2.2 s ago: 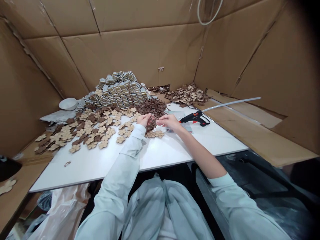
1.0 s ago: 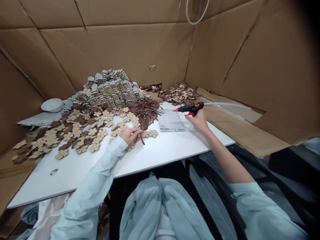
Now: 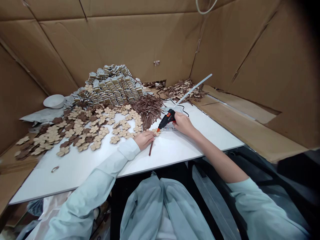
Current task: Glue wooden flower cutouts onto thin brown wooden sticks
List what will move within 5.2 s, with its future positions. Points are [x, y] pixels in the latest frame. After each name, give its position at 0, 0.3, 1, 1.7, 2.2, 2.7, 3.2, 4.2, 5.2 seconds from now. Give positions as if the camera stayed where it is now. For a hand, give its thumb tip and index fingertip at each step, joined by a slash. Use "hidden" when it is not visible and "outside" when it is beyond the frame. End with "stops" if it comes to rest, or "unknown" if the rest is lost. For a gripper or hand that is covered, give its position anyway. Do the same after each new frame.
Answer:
black and orange hot glue gun: [167, 119] [171, 115] [162, 118] [161, 119] [169, 110] [192, 112] [195, 113] stops
thin brown stick: [150, 148] [151, 146] [147, 149] [147, 149] [148, 146] [137, 116] [146, 107] [151, 115] [152, 117]
left hand: [154, 139]/[156, 139] [151, 136]/[154, 136] [148, 139]/[152, 139] [149, 140]/[152, 139] [147, 137]/[150, 138] [131, 105]/[134, 112] [147, 100]/[149, 104] [150, 110]/[153, 112] [150, 111]/[153, 112]
right hand: [175, 122]/[172, 117] [175, 119]/[174, 113] [168, 121]/[168, 119] [168, 121]/[166, 116] [170, 115]/[173, 111] [189, 117]/[193, 114] [199, 121]/[204, 114] [152, 116]/[150, 116] [153, 116]/[153, 118]

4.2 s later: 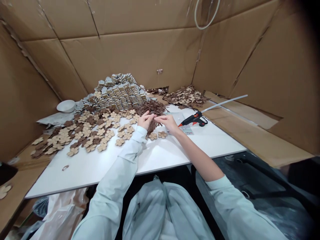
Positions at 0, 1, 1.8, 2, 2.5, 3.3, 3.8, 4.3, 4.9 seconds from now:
thin brown stick: [154, 119] [155, 121] [171, 127] [171, 128] [171, 130] [167, 130] [167, 131] [163, 129] [162, 130]
light wooden flower cutout: [162, 135] [162, 135] [162, 135] [167, 136] [161, 124] [163, 122] [163, 122] [159, 121] [160, 121]
left hand: [154, 114]/[157, 116] [153, 115]/[157, 116] [163, 133]/[161, 133] [166, 134]/[163, 133] [159, 122]/[157, 123] [163, 121]/[163, 119] [165, 122]/[163, 119] [160, 118]/[158, 117] [161, 120]/[159, 119]
right hand: [155, 119]/[154, 120] [157, 120]/[156, 122] [168, 123]/[169, 126] [168, 123]/[168, 126] [168, 125]/[167, 127] [164, 125]/[166, 129] [163, 125]/[169, 131] [163, 126]/[163, 129] [163, 125]/[162, 125]

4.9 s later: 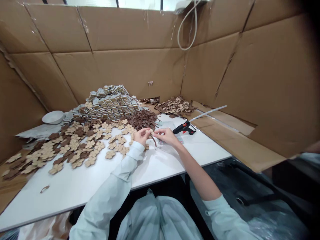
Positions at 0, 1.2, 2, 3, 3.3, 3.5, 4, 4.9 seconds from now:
thin brown stick: [154, 141] [154, 144] [155, 144] [161, 142] [161, 156] stops
light wooden flower cutout: [151, 132] [152, 135] [150, 136] [157, 138] [155, 151] stops
light wooden flower cutout: [146, 147] [146, 147] hidden [145, 147] [145, 144] [137, 129] [133, 132] [148, 146]
thin brown stick: hidden hidden hidden hidden hidden hidden [146, 136] [152, 138]
left hand: [153, 131]/[151, 130] [155, 135]/[153, 132] [155, 134]/[152, 130] [147, 153]/[146, 144] [146, 148]/[144, 141] [140, 135]/[138, 129] [136, 134]/[133, 127] [150, 141]/[149, 135]
right hand: [154, 136]/[153, 136] [154, 136]/[154, 138] [154, 136]/[154, 137] [157, 135]/[160, 134] [157, 144]/[160, 144] [151, 135]/[151, 137] [147, 131]/[146, 132] [149, 125]/[151, 124]

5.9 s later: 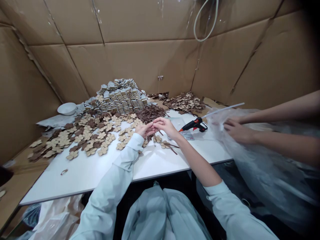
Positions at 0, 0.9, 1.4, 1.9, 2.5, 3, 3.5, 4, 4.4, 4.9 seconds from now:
light wooden flower cutout: [158, 139] [158, 139] [158, 139] [158, 139] [156, 133] [155, 129] stops
thin brown stick: [157, 130] [153, 129] [156, 133] [169, 138] [165, 138] [162, 137] [161, 137] [161, 137] [160, 137] [157, 137]
right hand: [154, 124]/[154, 123] [154, 133]/[154, 128] [152, 129]/[151, 130] [166, 134]/[165, 136] [160, 132]/[160, 134] [158, 133]/[157, 134] [157, 132]/[157, 133] [156, 132]/[156, 134] [156, 133]/[157, 133] [159, 130]/[158, 132]

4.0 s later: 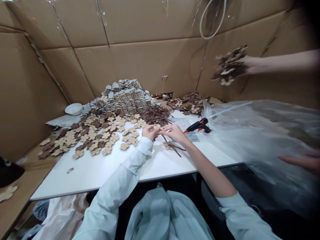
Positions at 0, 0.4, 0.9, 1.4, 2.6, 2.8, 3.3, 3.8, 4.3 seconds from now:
light wooden flower cutout: [158, 128] [159, 128] [157, 129] [158, 130] [158, 130] [158, 129] [160, 131] [168, 142] [170, 143]
thin brown stick: [165, 138] [163, 138] [161, 138] [161, 139] [160, 140] [160, 140] [163, 140] [177, 149] hidden
left hand: [161, 127]/[158, 126] [161, 127]/[158, 125] [160, 128]/[157, 125] [162, 130]/[159, 128] [162, 131]/[160, 128] [162, 131]/[158, 126] [154, 121]/[158, 125] [145, 123]/[143, 120] [134, 122]/[136, 117]
right hand: [160, 133]/[160, 134] [160, 134]/[161, 134] [163, 131]/[162, 133] [161, 132]/[161, 132] [161, 132]/[161, 134] [161, 132]/[161, 135] [164, 132]/[164, 134] [172, 144]/[167, 141] [169, 149]/[163, 141]

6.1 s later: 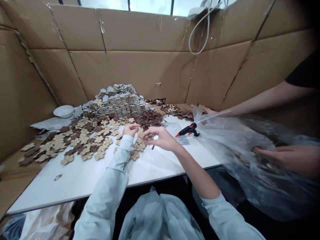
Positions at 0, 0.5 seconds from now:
right hand: [144, 143]/[141, 139] [147, 138]/[148, 133]

